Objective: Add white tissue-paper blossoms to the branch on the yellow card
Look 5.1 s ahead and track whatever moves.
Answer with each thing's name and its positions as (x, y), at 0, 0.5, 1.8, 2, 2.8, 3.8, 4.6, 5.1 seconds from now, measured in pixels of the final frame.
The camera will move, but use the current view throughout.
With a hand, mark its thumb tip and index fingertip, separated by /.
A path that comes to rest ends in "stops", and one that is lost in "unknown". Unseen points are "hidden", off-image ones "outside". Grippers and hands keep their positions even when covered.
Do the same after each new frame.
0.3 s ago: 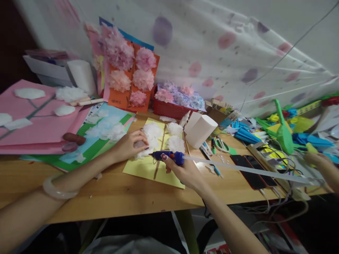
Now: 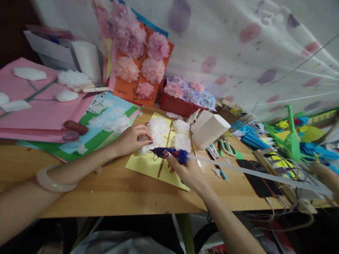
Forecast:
left hand: (152, 141)/(152, 142) (150, 141)/(152, 142) (149, 141)/(151, 142) (149, 139)/(151, 141) (200, 154)/(198, 150) (150, 140)/(151, 142) (150, 141)/(151, 142) (165, 138)/(171, 139)
right hand: (164, 152)/(170, 167) (160, 152)/(166, 165) (161, 153)/(165, 164) (163, 152)/(169, 166) (167, 152)/(170, 158) (166, 152)/(168, 162) (166, 152)/(169, 164) (167, 152)/(167, 160)

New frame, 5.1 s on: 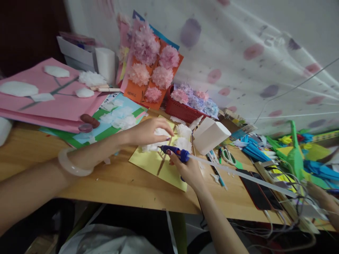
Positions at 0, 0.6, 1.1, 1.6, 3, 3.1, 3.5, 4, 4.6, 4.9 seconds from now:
left hand: (169, 138)/(174, 139) (206, 158)/(204, 163) (169, 132)/(170, 135) (155, 130)/(158, 130) (154, 133)/(156, 133) stops
right hand: (169, 151)/(169, 159) (168, 152)/(171, 161) (170, 148)/(168, 158) (169, 149)/(168, 160) (163, 153)/(166, 167) (163, 153)/(166, 167) (167, 153)/(172, 166) (168, 152)/(171, 166) (172, 151)/(171, 161) (170, 151)/(169, 162)

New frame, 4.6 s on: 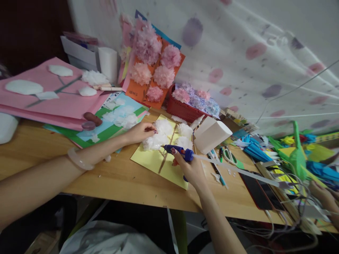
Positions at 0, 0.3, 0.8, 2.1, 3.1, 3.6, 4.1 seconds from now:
blue hot glue gun with glue stick: (180, 152) (178, 153) (178, 154) (188, 165) (253, 187) (258, 191) (258, 191)
thin wooden stick: (195, 150) (195, 150) (195, 150) (195, 150) (195, 150) (197, 158) (201, 169)
right hand: (173, 150)/(172, 160) (171, 150)/(170, 160) (171, 152)/(171, 165) (180, 161)/(182, 176) (246, 189)/(251, 198) (202, 168)/(200, 172) (206, 179)/(205, 182)

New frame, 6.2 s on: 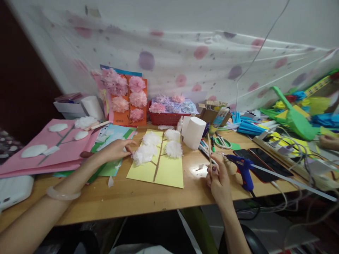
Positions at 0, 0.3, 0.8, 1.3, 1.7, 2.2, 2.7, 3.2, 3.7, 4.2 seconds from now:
thin wooden stick: (210, 157) (213, 159) (218, 167) (210, 165) (210, 163) (171, 191) (169, 196) (161, 183) (159, 183) (156, 183)
small white tissue-paper piece: (133, 148) (132, 152) (130, 152) (130, 155) (130, 157) (139, 165) (142, 161) (141, 159) (141, 157) (138, 155)
right hand: (212, 165)/(208, 157) (213, 168)/(208, 167) (212, 170)/(215, 169) (219, 169)/(210, 171) (221, 169)/(210, 166) (171, 179)/(164, 195) (165, 182)/(159, 193) (159, 170)/(155, 182) (157, 171)/(153, 182) (151, 172)/(148, 181)

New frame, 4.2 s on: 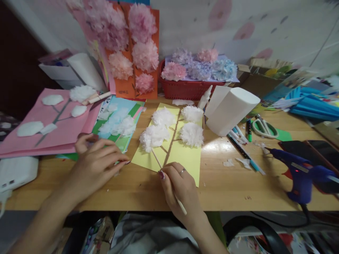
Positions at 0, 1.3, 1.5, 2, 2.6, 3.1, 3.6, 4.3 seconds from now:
thin wooden stick: (168, 181) (192, 192) (207, 182) (197, 180) (205, 198) (198, 194) (183, 183) (173, 178)
small white tissue-paper piece: hidden hidden hidden (121, 133) (149, 154) (154, 153) (153, 149) (152, 145)
left hand: (125, 158)/(127, 162) (100, 159)/(104, 157) (107, 141)/(110, 140) (120, 135)/(122, 138) (144, 161)/(147, 161) (148, 157)/(151, 156) (150, 154)/(151, 155) (147, 171)/(152, 168)
right hand: (163, 171)/(159, 180) (188, 187)/(182, 194) (205, 177)/(193, 174) (193, 174)/(183, 176) (200, 181)/(192, 198) (193, 174)/(185, 192) (176, 169)/(173, 182) (165, 165)/(162, 176)

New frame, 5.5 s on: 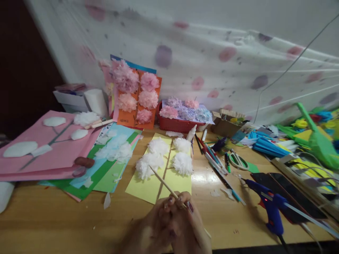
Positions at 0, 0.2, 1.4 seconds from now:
thin wooden stick: (177, 198) (178, 198) (210, 193)
left hand: (175, 221)/(175, 204) (172, 214)/(172, 212) (121, 159)/(122, 135)
right hand: (188, 206)/(177, 205) (189, 204)/(179, 204) (218, 188)/(209, 192)

